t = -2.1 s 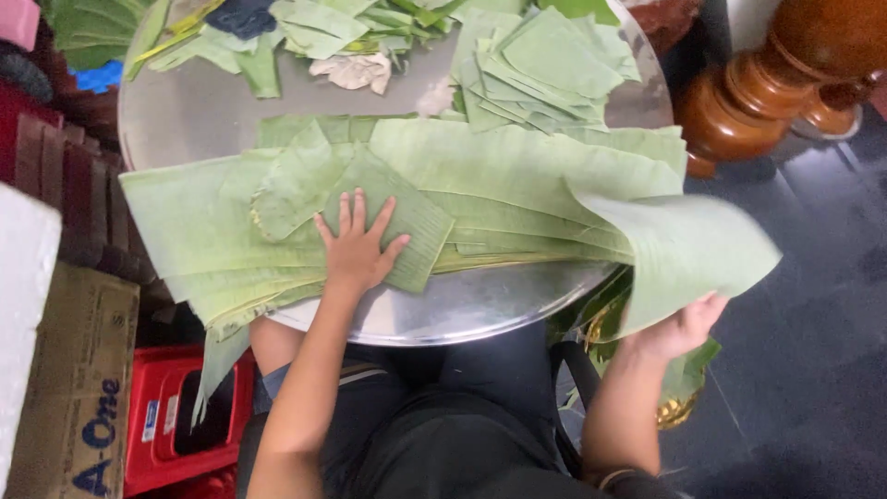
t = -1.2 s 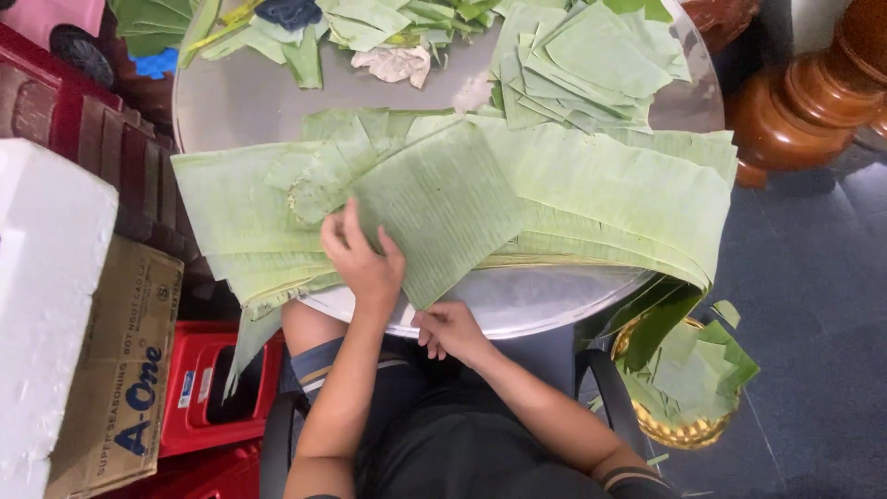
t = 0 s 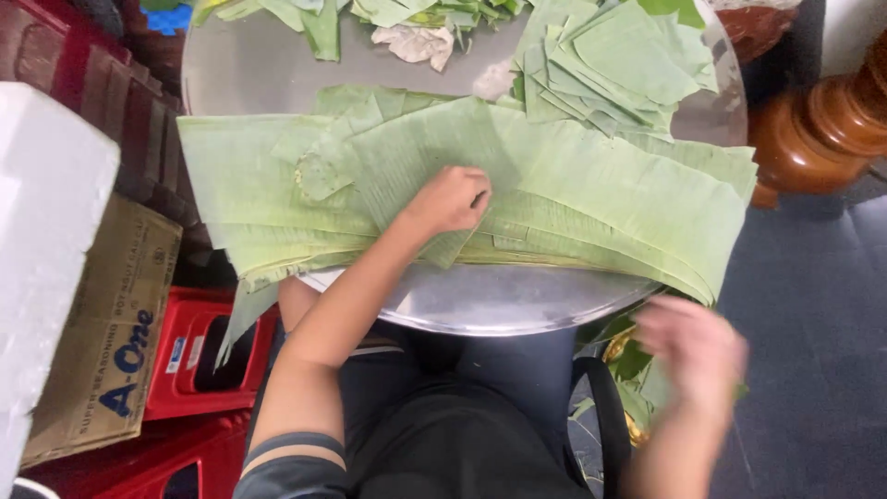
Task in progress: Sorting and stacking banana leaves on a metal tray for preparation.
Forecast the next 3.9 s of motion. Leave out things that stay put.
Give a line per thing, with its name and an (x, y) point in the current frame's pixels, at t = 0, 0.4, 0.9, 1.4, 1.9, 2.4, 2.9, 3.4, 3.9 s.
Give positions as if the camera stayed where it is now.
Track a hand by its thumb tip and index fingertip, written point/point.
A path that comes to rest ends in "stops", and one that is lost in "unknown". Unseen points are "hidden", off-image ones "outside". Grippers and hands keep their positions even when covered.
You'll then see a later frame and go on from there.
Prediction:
large square banana leaf piece: (430, 155) (359, 60) (274, 26) (266, 93) stops
small square banana leaf piece: (441, 243) (429, 200) (548, 182) (708, 53) (664, 55) stops
long banana leaf strip: (610, 194) (610, 194) (610, 194) (610, 194) (610, 194) (587, 168) (576, 179) (597, 202) (599, 200)
small banana leaf offcut: hidden hidden hidden hidden (365, 143) (355, 169) (369, 212) (362, 213) (344, 198)
left hand: (485, 195)/(478, 204) (255, 43)/(270, 36) (277, 60)/(282, 49) (362, 127)/(343, 120) (365, 196)/(378, 168) (395, 222)/(389, 203) (388, 194)/(401, 173) (382, 194)/(379, 161) (341, 214)/(308, 173)
right hand: (687, 327)/(671, 312) (458, 251)/(458, 276) (590, 240)/(586, 234) (726, 103)/(729, 98) (494, 188)/(495, 180) (411, 194)/(408, 186) (407, 194)/(412, 196) (440, 199)/(439, 194) (379, 183)/(382, 181)

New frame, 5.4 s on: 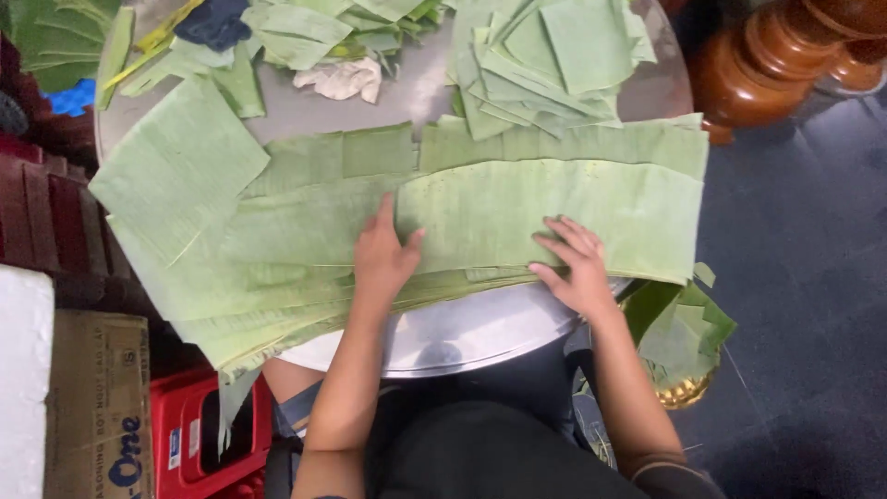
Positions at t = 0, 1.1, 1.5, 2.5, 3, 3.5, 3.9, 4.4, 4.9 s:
long banana leaf strip: (547, 215) (493, 211) (494, 205) (536, 210) (577, 228) (686, 215) (575, 102) (463, 219) (463, 219)
left hand: (416, 233)/(387, 202) (302, 310)/(314, 299) (306, 306)/(314, 294) (419, 298)/(407, 268) (402, 258)/(412, 228) (403, 257)/(410, 224) (402, 259)/(409, 223) (399, 264)/(404, 233) (405, 265)/(417, 242)
right hand: (528, 267)/(533, 238) (485, 253)/(494, 240) (482, 247)/(488, 240) (467, 232)/(470, 213) (535, 272)/(534, 268) (696, 272)/(716, 235) (530, 87)/(512, 121) (356, 309)/(360, 307) (353, 337)/(363, 338)

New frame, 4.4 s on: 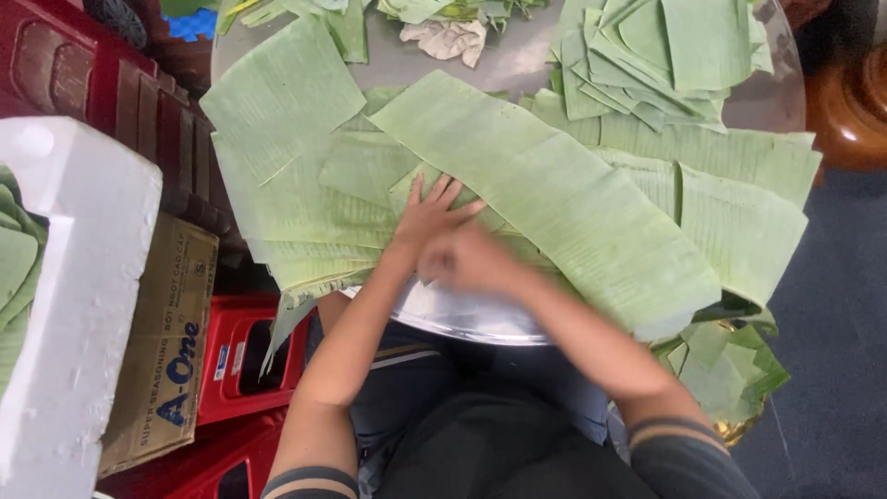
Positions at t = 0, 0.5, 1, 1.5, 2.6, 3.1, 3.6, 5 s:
long banana leaf strip: (547, 194) (547, 194) (547, 194) (547, 194) (547, 194) (547, 194) (545, 199) (583, 227)
small rectangular banana leaf piece: (430, 205) (430, 205) (430, 205) (430, 205) (430, 205) (430, 205) (429, 206) (618, 42)
left hand: (473, 227)/(481, 199) (479, 230)/(493, 211) (480, 234)/(493, 212) (481, 234)/(492, 213) (482, 237)/(493, 213) (482, 238)/(492, 213) (419, 258)/(441, 235) (533, 167)/(526, 151)
right hand: (426, 260)/(428, 260) (418, 287)/(425, 291) (414, 290)/(418, 285) (438, 289)/(445, 289) (433, 287)/(439, 288) (520, 306)/(519, 309) (582, 316)/(614, 287) (739, 331)/(725, 304)

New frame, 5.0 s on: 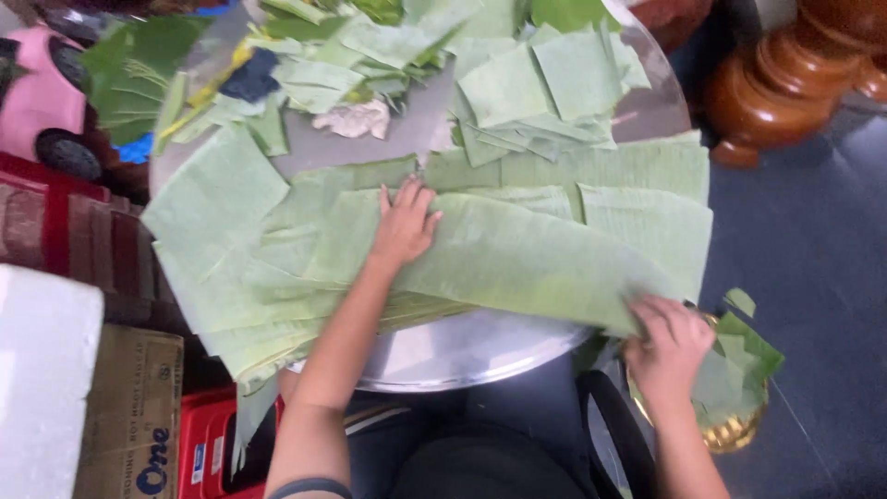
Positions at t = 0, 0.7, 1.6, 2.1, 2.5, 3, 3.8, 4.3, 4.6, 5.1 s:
long banana leaf strip: (499, 256) (539, 180) (487, 214) (486, 215) (515, 208) (543, 201) stops
small rectangular banana leaf piece: hidden hidden hidden hidden (339, 289) (345, 288) (329, 279) (329, 279) (323, 280) (151, 219)
left hand: (440, 213)/(433, 200) (357, 210)/(374, 195) (357, 333)/(380, 300) (381, 332)/(377, 299) (352, 292)/(362, 271) (360, 294)/(365, 263) (395, 307)/(384, 258) (395, 311)/(402, 271) (385, 332)/(388, 269) (167, 257)/(136, 230)
right hand: (654, 323)/(630, 301) (706, 192)/(689, 183) (402, 273)/(404, 286) (405, 274)/(408, 292) (448, 264)/(442, 270) (482, 272)/(479, 287) (357, 359)/(366, 362) (461, 325)/(458, 328) (518, 322)/(517, 323) (546, 302)/(547, 308)

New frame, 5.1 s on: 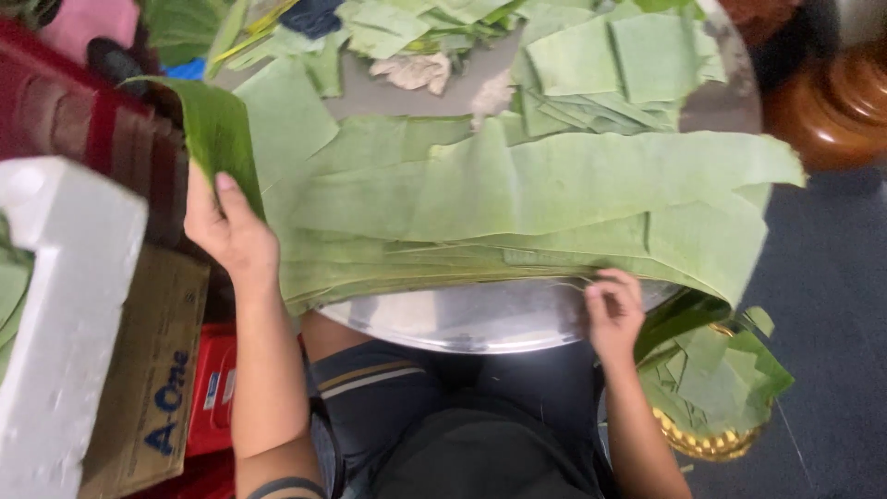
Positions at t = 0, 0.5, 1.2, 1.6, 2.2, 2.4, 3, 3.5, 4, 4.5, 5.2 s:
long banana leaf strip: (596, 177) (596, 177) (574, 179) (579, 182) (576, 185) (572, 185) (566, 177) (566, 177) (564, 179) (568, 176) (598, 195)
small rectangular banana leaf piece: (215, 132) (587, 91) (542, 103) stops
left hand: (231, 170)/(207, 137) (582, 178)/(583, 121) (403, 215)/(399, 179) (410, 237)/(408, 210) (401, 227)/(399, 203) (424, 222)/(421, 188) (451, 242)/(461, 206) (427, 263)/(442, 244) (420, 274)/(443, 243) (456, 269)/(453, 240) (442, 223)/(438, 190)
right hand: (591, 282)/(591, 288) (593, 307)/(591, 307) (667, 405)/(658, 414) (670, 373)/(664, 380) (384, 271)/(386, 267) (387, 269)/(390, 270) (437, 337)/(443, 341) (617, 357)/(618, 320) (511, 202)/(508, 215) (500, 210)/(504, 229) (584, 261)/(580, 268)

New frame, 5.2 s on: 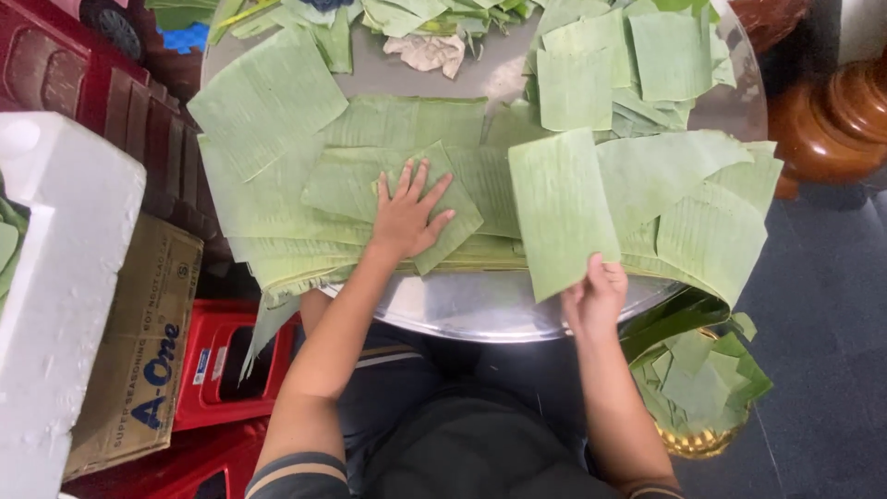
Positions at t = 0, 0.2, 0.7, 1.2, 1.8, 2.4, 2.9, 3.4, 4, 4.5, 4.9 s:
long banana leaf strip: (610, 191) (606, 181) (579, 197) (578, 195) (551, 191) (529, 168) (556, 173) (510, 182) (484, 167) (498, 153) (509, 139)
small square banana leaf piece: (430, 208) (429, 203) (413, 196) (455, 67) (612, 74) stops
left hand: (453, 210)/(450, 176) (449, 208)/(432, 163) (395, 197)/(379, 148) (394, 184)/(374, 154) (435, 198)/(441, 161) (485, 256)/(480, 222) (467, 219)/(471, 209) (379, 176)/(372, 173) (416, 208)/(429, 175) (446, 210)/(457, 201) (441, 204)/(449, 181)
right hand: (593, 255)/(588, 263) (587, 241)/(583, 255) (462, 233)/(474, 237) (499, 98)/(501, 112) (524, 252)/(512, 264) (518, 209)/(516, 216) (573, 211)/(569, 209) (441, 232)/(443, 239) (502, 181)/(511, 188) (481, 198)/(500, 177) (508, 191)/(547, 148)

